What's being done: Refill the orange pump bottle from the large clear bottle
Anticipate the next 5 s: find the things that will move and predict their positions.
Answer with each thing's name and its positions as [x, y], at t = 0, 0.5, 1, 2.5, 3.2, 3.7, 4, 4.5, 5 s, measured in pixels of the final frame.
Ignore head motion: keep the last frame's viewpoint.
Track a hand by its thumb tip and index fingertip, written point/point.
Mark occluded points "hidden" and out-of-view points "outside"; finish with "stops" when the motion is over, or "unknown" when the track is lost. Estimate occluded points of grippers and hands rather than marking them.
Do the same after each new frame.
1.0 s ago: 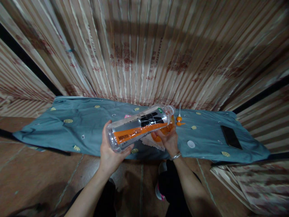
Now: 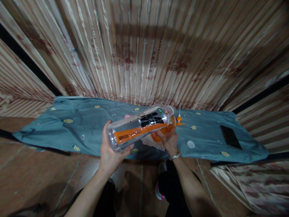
right hand: [156, 128]/[172, 119] [156, 128]/[170, 119] [157, 128]/[167, 123] stops

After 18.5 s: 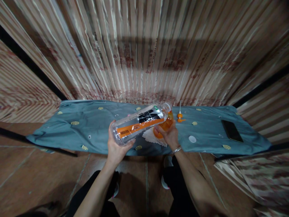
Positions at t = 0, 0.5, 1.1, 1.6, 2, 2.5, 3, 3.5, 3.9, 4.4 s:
left hand: [135, 138]/[116, 121] [136, 138]/[118, 120] [135, 139]/[118, 120] [137, 136]/[117, 118] [137, 136]/[117, 118] [136, 136]/[117, 117] [135, 133]/[118, 115] [134, 136]/[117, 118] stops

